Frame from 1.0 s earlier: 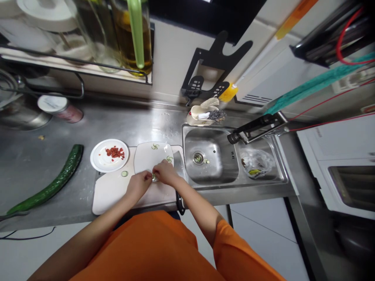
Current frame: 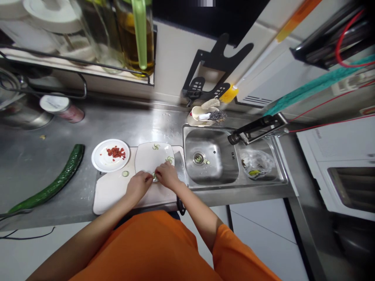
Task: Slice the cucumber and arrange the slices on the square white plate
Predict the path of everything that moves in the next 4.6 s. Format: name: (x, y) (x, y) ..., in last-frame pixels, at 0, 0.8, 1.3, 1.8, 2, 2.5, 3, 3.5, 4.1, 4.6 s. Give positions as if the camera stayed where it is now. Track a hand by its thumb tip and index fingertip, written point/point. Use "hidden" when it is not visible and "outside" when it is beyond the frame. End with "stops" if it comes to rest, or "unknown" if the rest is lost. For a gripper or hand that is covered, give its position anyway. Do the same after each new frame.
thin cucumber slice: (125, 173) (125, 173) (126, 173) (144, 171) (146, 172) (145, 165) (139, 160) stops
left hand: (151, 178)/(152, 179) (123, 177)/(122, 172) (125, 176)/(124, 176) (145, 171)/(142, 172) (144, 168)/(146, 171) (143, 167)/(144, 164) (137, 162)/(138, 161) (137, 162)/(137, 159) (136, 163)/(137, 160) (129, 164)/(129, 160)
right hand: (157, 172)/(157, 174) (162, 176)/(160, 177) (158, 177)/(156, 178) (147, 169)/(144, 171) (147, 168)/(146, 170) (148, 163)/(147, 165) (145, 158)/(142, 160) (145, 158)/(143, 160) (145, 163)/(143, 162) (147, 164)/(144, 161)

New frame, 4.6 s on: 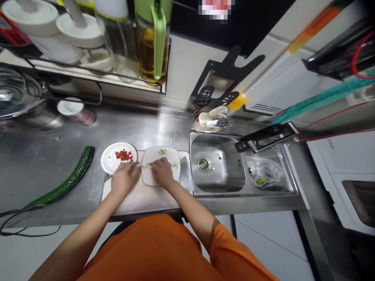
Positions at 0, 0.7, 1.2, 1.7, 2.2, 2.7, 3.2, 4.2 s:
thin cucumber slice: hidden (133, 176) (141, 179) (150, 176) (149, 175) (149, 170) (147, 166) (148, 164)
left hand: (136, 168)/(136, 164) (131, 179)/(131, 175) (138, 180)/(138, 180) (148, 172)/(147, 174) (149, 172)/(146, 173) (147, 168)/(145, 169) (146, 165)/(145, 165) (145, 163)/(145, 165)
right hand: (153, 169)/(150, 165) (155, 178)/(152, 176) (152, 177)/(148, 175) (155, 174)/(152, 175) (154, 174)/(152, 175) (150, 171)/(148, 169) (150, 169)/(148, 172) (151, 167)/(150, 169)

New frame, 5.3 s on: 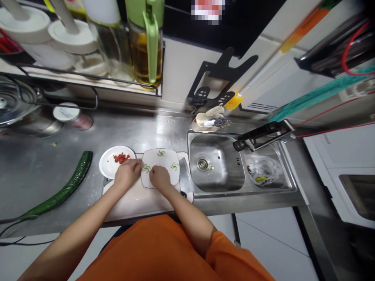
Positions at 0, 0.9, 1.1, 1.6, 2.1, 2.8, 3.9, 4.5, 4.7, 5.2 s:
small red chili piece: hidden hidden (114, 164) (146, 171) stops
small red chili piece: hidden hidden hidden hidden hidden hidden hidden (121, 169) (134, 164) (161, 155)
left hand: (140, 165)/(140, 165) (114, 163)/(114, 162) (112, 164)/(112, 165) (144, 174)/(146, 172) (145, 172)/(146, 171) (144, 171)/(145, 171) (122, 170)/(121, 169) (120, 168)/(119, 170) (137, 166)/(136, 166) (158, 154)/(159, 154)
right hand: (153, 171)/(152, 174) (158, 183)/(156, 187) (158, 184)/(157, 188) (153, 171)/(151, 173) (150, 169)/(148, 170) (149, 167)/(148, 169) (157, 172)/(154, 174) (158, 176)/(155, 178) (161, 172)/(159, 174) (166, 156)/(164, 157)

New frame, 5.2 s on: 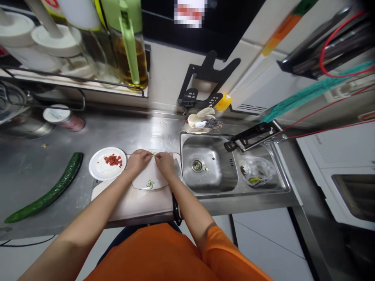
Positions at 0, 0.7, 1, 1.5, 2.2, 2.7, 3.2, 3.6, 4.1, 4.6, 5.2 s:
small red chili piece: hidden hidden hidden hidden hidden (105, 164) (153, 170) (166, 168) stops
left hand: (149, 155)/(150, 155) (150, 154)/(152, 154) (150, 154)/(152, 154) (150, 155)/(152, 153) (104, 166)/(102, 164) (104, 165)/(103, 164) (150, 172)/(151, 171) (163, 169)/(164, 169) (165, 169)/(165, 170) (165, 169)/(164, 170) (138, 171)/(138, 171)
right hand: (158, 156)/(156, 158) (156, 154)/(155, 155) (156, 154)/(155, 155) (156, 154)/(155, 155) (156, 171)/(153, 172) (156, 175)/(154, 176) (168, 176)/(166, 177) (171, 169)/(168, 169) (169, 167)/(168, 168) (169, 167)/(168, 168) (170, 174)/(168, 175)

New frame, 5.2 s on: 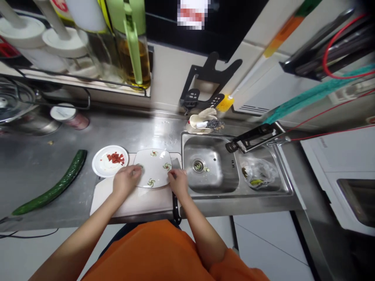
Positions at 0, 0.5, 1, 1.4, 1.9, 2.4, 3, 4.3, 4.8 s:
small red chili piece: hidden hidden (110, 164) (147, 178) (150, 182) stops
left hand: (139, 170)/(139, 170) (108, 162)/(107, 161) (109, 165)/(108, 165) (144, 179)/(144, 180) (149, 183)/(149, 183) stops
right hand: (171, 173)/(168, 174) (157, 181)/(154, 183) (159, 179)/(157, 182) (156, 178)/(153, 178) (153, 181)/(151, 183) stops

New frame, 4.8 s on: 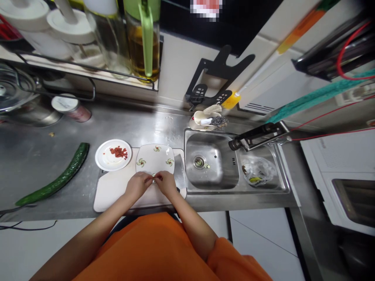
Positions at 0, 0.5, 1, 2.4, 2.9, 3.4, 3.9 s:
left hand: (152, 178)/(152, 180) (151, 179)/(152, 179) (152, 179)/(153, 179) (137, 182)/(138, 183) (134, 177)/(134, 176) (144, 175)/(140, 176) (143, 176)/(139, 176)
right hand: (156, 178)/(154, 178) (158, 178)/(155, 178) (158, 178)/(155, 178) (172, 178)/(169, 180) (174, 178)/(173, 176) (172, 176)/(172, 175) (171, 174)/(172, 173)

